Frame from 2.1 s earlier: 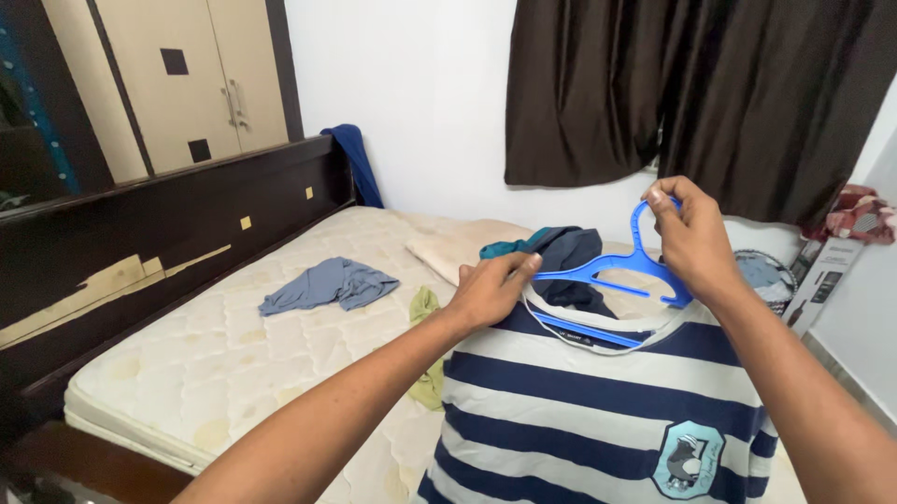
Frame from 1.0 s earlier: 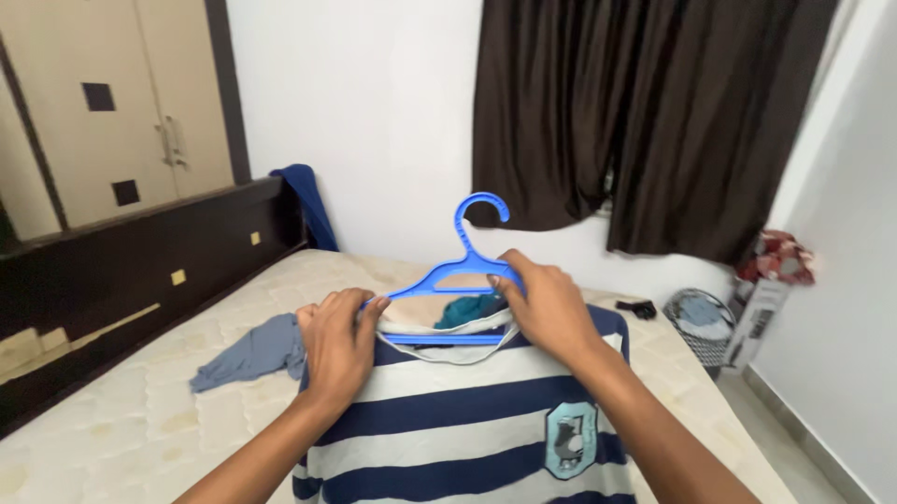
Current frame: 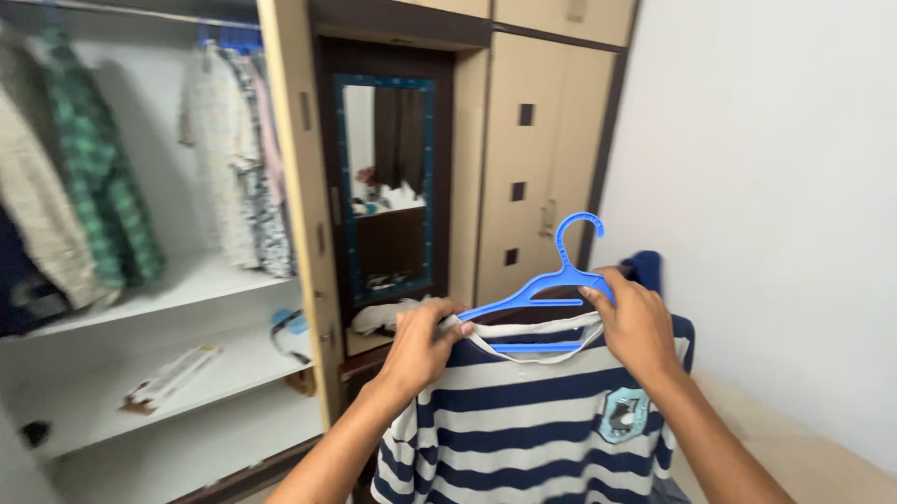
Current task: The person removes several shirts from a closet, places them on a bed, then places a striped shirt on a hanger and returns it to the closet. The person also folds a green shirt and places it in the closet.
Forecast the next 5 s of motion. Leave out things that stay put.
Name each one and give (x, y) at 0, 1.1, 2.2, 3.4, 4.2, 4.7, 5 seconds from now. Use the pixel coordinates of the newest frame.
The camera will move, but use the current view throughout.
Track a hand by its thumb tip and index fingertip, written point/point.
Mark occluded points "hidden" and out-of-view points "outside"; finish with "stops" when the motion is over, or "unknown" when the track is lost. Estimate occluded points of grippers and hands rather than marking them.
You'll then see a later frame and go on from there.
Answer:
navy and white striped shirt on blue hanger: (530, 417) (276, 329) (165, 138) (118, 103) (131, 115) (112, 164) (112, 164)
green plaid shirt: (101, 175) (101, 175) (101, 175) (95, 113) (108, 122) (76, 208) (76, 208)
left hand: (471, 327)/(465, 311) (187, 296)/(174, 306) (205, 159)/(192, 157) (107, 88)/(94, 70) (141, 94)/(127, 75) (182, 80)/(192, 77) (203, 106)/(211, 112)
right hand: (585, 289)/(594, 282) (295, 267)/(302, 231) (191, 142)/(182, 130) (140, 63)/(137, 66) (180, 76)/(180, 72) (229, 80)/(225, 87) (228, 104)/(224, 112)

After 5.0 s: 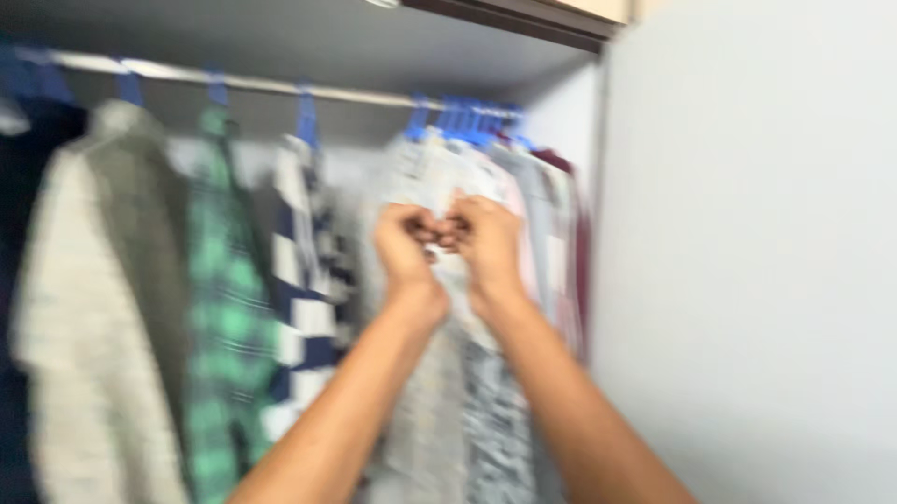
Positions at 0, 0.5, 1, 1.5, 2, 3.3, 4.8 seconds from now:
beige wardrobe door with dark squares: (750, 266) (750, 266) (750, 266) (750, 266) (750, 266) outside outside
left hand: (407, 209)/(421, 219) (520, 289)/(536, 317) (560, 365)/(573, 401) (655, 461)/(674, 503) (776, 496)/(775, 493) outside unknown
right hand: (459, 203)/(451, 217) (580, 278)/(576, 317) (628, 364)/(629, 418) outside outside outside unknown

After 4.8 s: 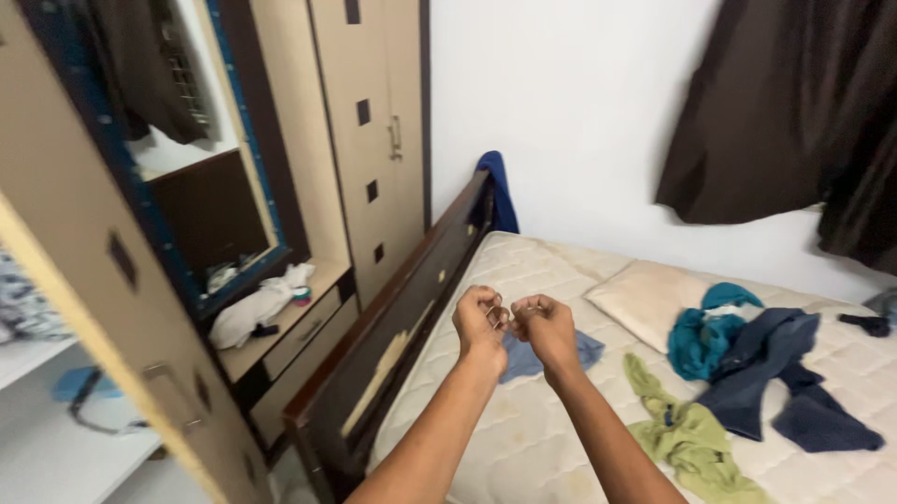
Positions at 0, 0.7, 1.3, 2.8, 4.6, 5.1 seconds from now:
lime green T-shirt: (687, 437) (687, 437) (655, 417) (686, 343) (556, 339) (549, 312)
left hand: (486, 292)/(488, 297) (608, 330)/(606, 329) (620, 393)/(620, 395) (613, 310)/(608, 302) (393, 358)/(402, 357) (384, 297)/(382, 294)
right hand: (522, 311)/(515, 309) (636, 354)/(639, 356) (683, 454)/(676, 455) (731, 323)/(729, 314) (658, 211)/(648, 209) unknown

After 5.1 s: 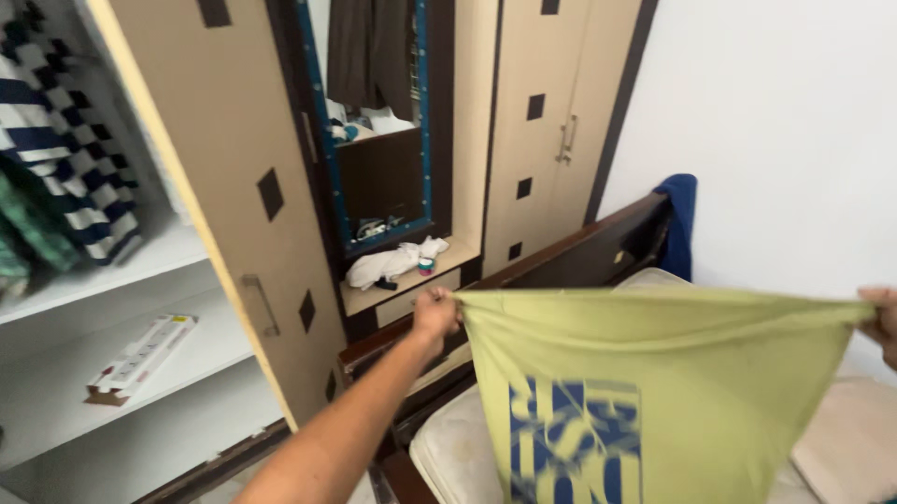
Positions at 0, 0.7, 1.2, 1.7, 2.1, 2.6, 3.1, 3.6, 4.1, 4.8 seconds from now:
lime green T-shirt: (645, 399) (657, 459) outside (596, 496) (589, 477) (579, 420) (543, 379) (420, 415) (257, 436) (161, 262)
left hand: (456, 302)/(454, 298) outside outside (551, 484)/(544, 467) (559, 467)/(560, 456) (573, 391)/(572, 382) (514, 350)/(506, 333) (348, 382)/(323, 375) (107, 390)/(101, 404) (130, 277)/(101, 234)

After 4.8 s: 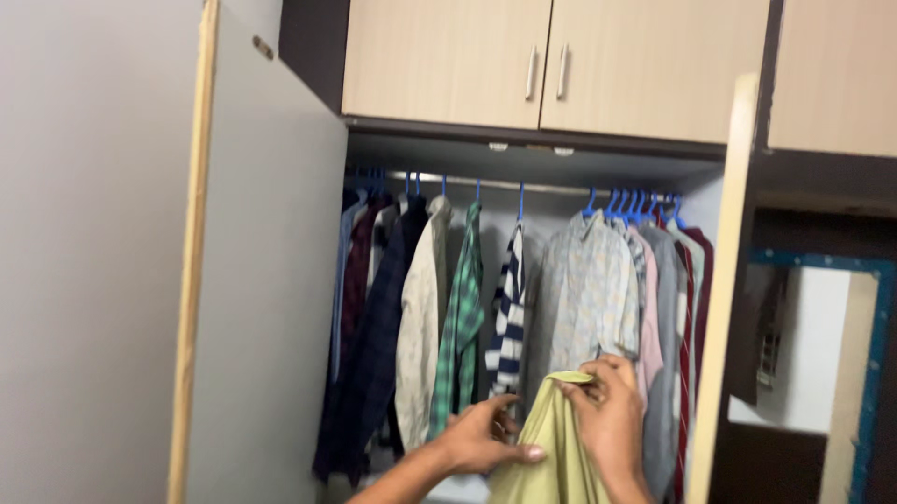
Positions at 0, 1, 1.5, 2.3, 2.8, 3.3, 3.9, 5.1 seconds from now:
lime green T-shirt: (554, 451) (524, 308) (551, 296) (529, 294) (539, 307) (565, 327) (704, 375) hidden
beige wardrobe door with dark squares: (722, 308) (722, 308) (722, 308) (722, 308) (722, 308) (722, 308) (722, 308) (546, 316)
left hand: (537, 454)/(517, 408) (512, 263)/(509, 272) (518, 232)/(513, 233) (531, 218)/(526, 236) (550, 258)/(532, 222) (556, 277)/(567, 262) (666, 344)/(657, 285) (411, 326)/(385, 312)
right hand: (568, 383)/(582, 376) (554, 262)/(556, 264) (574, 235)/(583, 231) (553, 235)/(544, 236) (550, 229)/(545, 236) (544, 298)/(566, 257) (741, 346)/(768, 295) (680, 371)/(727, 354)

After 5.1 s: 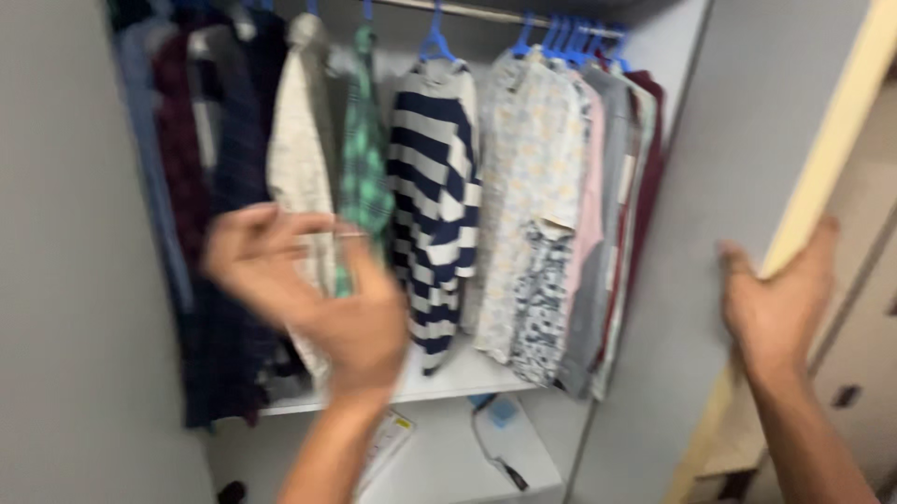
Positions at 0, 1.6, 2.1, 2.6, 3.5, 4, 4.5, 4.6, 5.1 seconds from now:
navy and white striped shirt on blue hanger: (433, 203) (433, 203) (442, 173) (488, 158) (410, 124) (392, 124) stops
beige wardrobe door with dark squares: (750, 210) (630, 75) hidden hidden hidden hidden hidden hidden hidden
green plaid shirt: (364, 154) (364, 154) (364, 154) (368, 155) (367, 137) (355, 129) (355, 129) (355, 129) (372, 135)
pale floral shirt: (527, 182) (527, 182) (527, 182) (527, 182) (527, 182) (475, 125) (425, 131) (425, 132) (444, 137)
cream button-up shirt: (303, 154) (303, 154) (303, 154) (303, 154) (303, 154) (294, 119) (291, 141) (293, 139) (300, 84)
left hand: (352, 234)/(292, 212) outside (396, 47)/(380, 26) (393, 47)/(343, 25) (386, 54)/(378, 48) (302, 39)/(283, 10) (300, 56)/(285, 51) (300, 55)/(281, 39) (396, 36)/(383, 30)

